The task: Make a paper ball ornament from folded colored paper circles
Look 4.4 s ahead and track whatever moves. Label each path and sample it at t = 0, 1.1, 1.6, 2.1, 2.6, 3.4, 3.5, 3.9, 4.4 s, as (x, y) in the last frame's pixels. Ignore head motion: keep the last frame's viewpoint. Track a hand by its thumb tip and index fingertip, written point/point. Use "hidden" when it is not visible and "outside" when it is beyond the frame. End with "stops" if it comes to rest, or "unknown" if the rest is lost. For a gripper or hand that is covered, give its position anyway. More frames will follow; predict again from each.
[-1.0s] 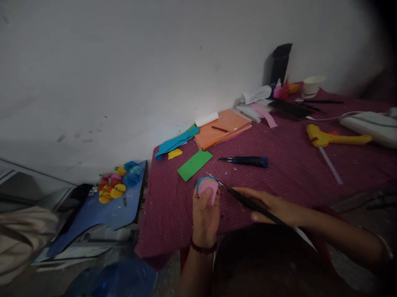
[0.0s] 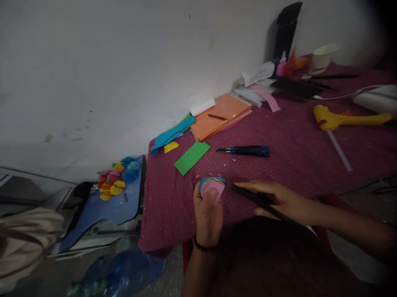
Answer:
black-handled scissors: (253, 197) (264, 185) (258, 193) (260, 195) (265, 196) (270, 195) (268, 197) (272, 202) (269, 193)
stack of multicolored paper cutouts: (212, 189) (217, 192) (223, 192) (225, 194) (230, 196) (231, 195) (235, 198) (237, 200) (232, 192)
left hand: (214, 189)/(207, 183) (222, 193)/(212, 190) (229, 193)/(219, 192) (233, 195)/(221, 191) (240, 199)/(229, 194) (240, 200)/(233, 192) (242, 202)/(236, 192) (246, 205)/(240, 196) (237, 193)/(233, 189)
right hand: (250, 213)/(231, 185) (264, 208)/(242, 178) (263, 213)/(239, 182) (264, 213)/(242, 186) (272, 211)/(247, 186) (278, 210)/(253, 188) (278, 211)/(251, 188) (282, 219)/(254, 192) (275, 210)/(251, 186)

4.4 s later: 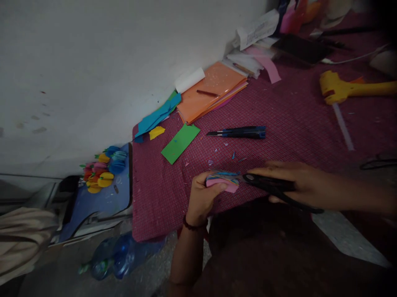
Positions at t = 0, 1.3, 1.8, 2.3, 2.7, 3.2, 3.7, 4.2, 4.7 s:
black-handled scissors: (264, 184) (265, 187) (267, 187) (261, 188) (254, 180) (256, 184) (254, 180) (264, 173) (253, 185)
stack of multicolored paper cutouts: (223, 182) (230, 186) (229, 186) (229, 189) (223, 183) (220, 185) (222, 182) (215, 182) (216, 183)
left hand: (229, 185)/(224, 179) (236, 186)/(232, 184) (239, 186)/(236, 186) (241, 189)/(238, 190) (232, 183)/(231, 182) (227, 188)/(223, 184) (231, 184)/(229, 182) (224, 182)/(220, 180) (228, 186)/(223, 184)
right hand: (268, 198)/(244, 174) (269, 204)/(244, 176) (271, 202)/(246, 177) (266, 204)/(243, 178) (258, 194)/(238, 175) (265, 200)/(238, 176) (257, 195)/(239, 179) (271, 192)/(245, 167) (260, 198)/(235, 171)

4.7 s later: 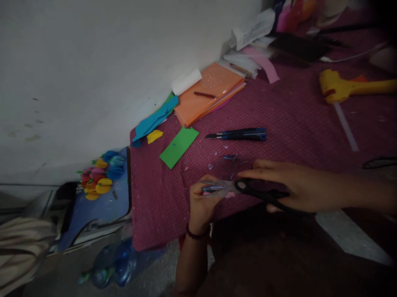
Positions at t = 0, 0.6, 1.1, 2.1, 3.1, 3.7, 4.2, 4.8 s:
black-handled scissors: (256, 191) (260, 184) (260, 188) (262, 185) (239, 186) (243, 185) (227, 175) (252, 146)
stack of multicolored paper cutouts: (217, 190) (224, 191) (225, 191) (233, 195) (225, 189) (228, 190) (213, 191) (211, 185)
left hand: (230, 193)/(224, 191) (228, 190)/(226, 185) (237, 193)/(232, 193) (243, 192)/(240, 192) (237, 192)/(231, 203) (240, 192)/(238, 200) (223, 187)/(218, 185) (218, 183)/(212, 176)
right hand: (264, 204)/(236, 176) (266, 202)/(240, 178) (272, 202)/(244, 177) (274, 194)/(248, 179) (278, 191)/(245, 175) (275, 187)/(247, 179) (268, 182)/(246, 162) (278, 145)/(265, 129)

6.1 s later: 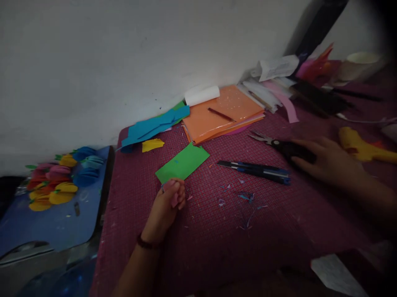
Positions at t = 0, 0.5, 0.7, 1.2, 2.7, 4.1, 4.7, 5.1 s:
blue and black utility knife: (256, 170) (251, 150) (241, 117) stops
stack of multicolored paper cutouts: (171, 192) (172, 189) (172, 188) (206, 207) (222, 206) stops
left hand: (182, 183)/(182, 185) (188, 189)/(185, 185) (187, 193)/(183, 176) (229, 225)/(211, 186) (251, 229)/(229, 189) (249, 229)/(231, 193) (252, 228)/(228, 190) (251, 228)/(231, 193)
right hand: (295, 154)/(294, 142) (258, 157)/(249, 146) (249, 126)/(246, 116) (222, 208)/(212, 192) (226, 217)/(234, 208) (228, 208)/(229, 201) (224, 214)/(233, 211) (230, 206)/(234, 208)

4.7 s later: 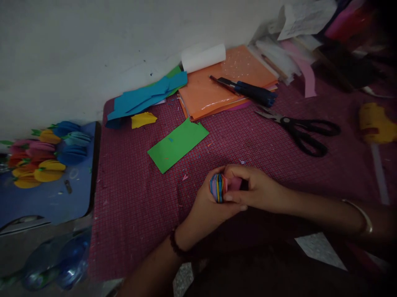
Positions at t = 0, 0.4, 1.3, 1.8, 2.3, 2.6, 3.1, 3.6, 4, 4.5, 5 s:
stack of multicolored paper cutouts: (219, 187) (218, 187) (216, 186) (214, 184) (214, 184) (217, 185) (215, 183) (210, 182) (216, 186) stops
orange and pink paper cutouts: (233, 185) (231, 185) (232, 182) (229, 186) (231, 183) (234, 185) (232, 187) (239, 143) (237, 140) stops
left hand: (251, 209)/(227, 171) (250, 209)/(230, 174) (248, 204)/(228, 173) (241, 197)/(228, 177) (247, 202)/(228, 175) (250, 209)/(228, 175) (247, 203)/(234, 179) (239, 197)/(223, 170) (230, 193)/(219, 167) (237, 197)/(224, 168) (240, 198)/(224, 169)
right hand: (221, 196)/(231, 193) (228, 187)/(232, 189) (221, 193)/(228, 187) (227, 184)/(237, 186) (225, 188)/(226, 187) (220, 195)/(226, 189) (229, 187)/(234, 188) (235, 144)/(245, 143) (230, 176)/(237, 178) (221, 187)/(225, 185) (222, 185)/(229, 185)

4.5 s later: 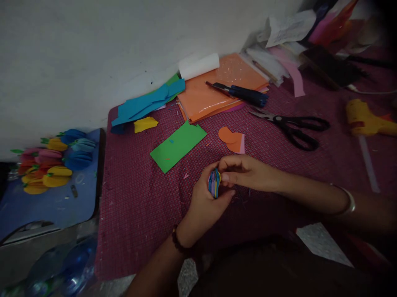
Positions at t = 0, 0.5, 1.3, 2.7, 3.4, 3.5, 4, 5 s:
stack of multicolored paper cutouts: (214, 183) (216, 182) (211, 178) (207, 176) stops
left hand: (235, 191)/(222, 165) (238, 192)/(222, 165) (226, 180)/(213, 173) (222, 179)/(211, 168) (223, 180)/(210, 167) (223, 180)/(210, 167) (220, 180)/(205, 168) (221, 179)/(209, 165)
right hand: (219, 180)/(223, 179) (219, 178)/(226, 179) (223, 173)/(230, 174) (221, 188)/(225, 177) (226, 177)/(229, 177) (227, 178)/(229, 177) (229, 174)/(214, 162) (225, 178)/(225, 178)

